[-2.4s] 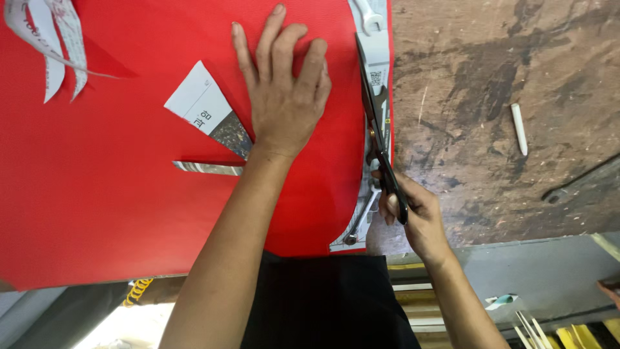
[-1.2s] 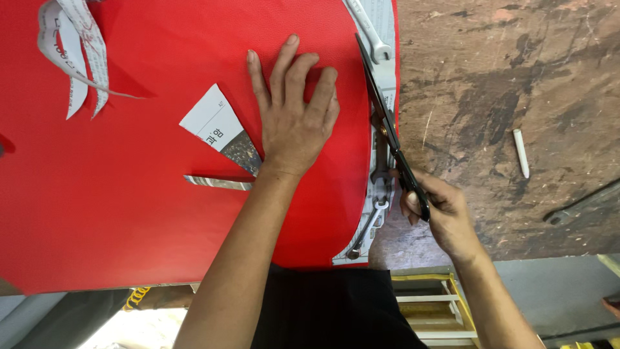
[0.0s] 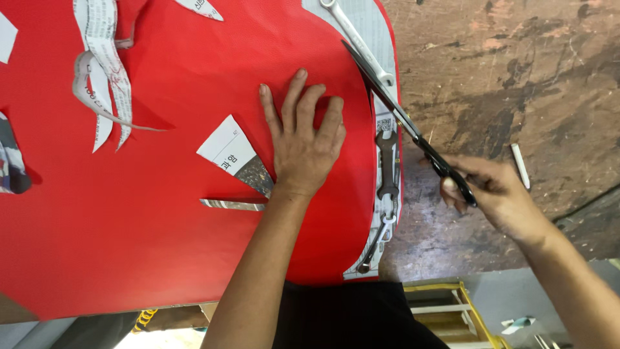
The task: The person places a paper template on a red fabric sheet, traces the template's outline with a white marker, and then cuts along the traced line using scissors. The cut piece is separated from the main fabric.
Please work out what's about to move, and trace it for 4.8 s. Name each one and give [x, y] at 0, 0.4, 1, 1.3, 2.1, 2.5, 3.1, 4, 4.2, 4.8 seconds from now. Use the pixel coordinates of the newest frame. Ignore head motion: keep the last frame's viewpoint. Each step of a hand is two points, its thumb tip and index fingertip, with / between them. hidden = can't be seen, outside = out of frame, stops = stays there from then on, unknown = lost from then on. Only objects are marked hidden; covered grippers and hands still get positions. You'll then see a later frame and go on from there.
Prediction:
black scissors: [415, 134] [421, 122] [432, 106] [430, 99] [414, 85] [375, 124] [335, 104] [321, 103] [320, 102] [422, 166]
left hand: [335, 118]/[335, 102] [337, 119]/[336, 101] [342, 122]/[338, 103] [344, 122]/[340, 102] [344, 121]/[341, 101] [306, 98]/[311, 71] [281, 52]/[277, 15] [283, 52]/[279, 14] [282, 51]/[278, 15] [278, 44]/[275, 14]
right hand: [443, 186]/[427, 164] [459, 173]/[443, 149] [477, 152]/[459, 128] [474, 147]/[461, 123] [457, 135]/[440, 107] [387, 169]/[379, 144] [342, 165]/[332, 149] [318, 162]/[311, 145] [316, 162]/[310, 144] [400, 217]/[400, 195]

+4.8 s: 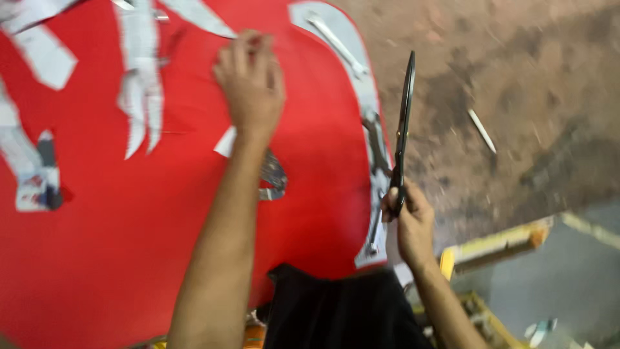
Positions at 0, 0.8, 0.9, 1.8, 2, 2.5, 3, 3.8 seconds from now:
black scissors: [402, 145] [437, 239] [440, 240] [317, 173] [319, 166] [320, 161] [435, 189] [489, 132]
large red fabric sheet: [155, 194] [144, 184] [137, 184] [91, 181] [100, 170] [102, 171] [108, 230] [108, 230]
left hand: [273, 61]/[269, 38] [357, 163]/[354, 127] [338, 159]/[342, 125] [286, 105]/[286, 78] [275, 87]/[270, 49] [274, 91]/[266, 52] [365, 201]/[369, 174] [359, 238]/[364, 217]
right hand: [393, 191]/[389, 175] [421, 266]/[415, 251] [423, 267]/[416, 251] [323, 204]/[317, 192] [324, 200]/[316, 187] [328, 200]/[320, 189] [418, 218]/[417, 206] [471, 140]/[473, 131]

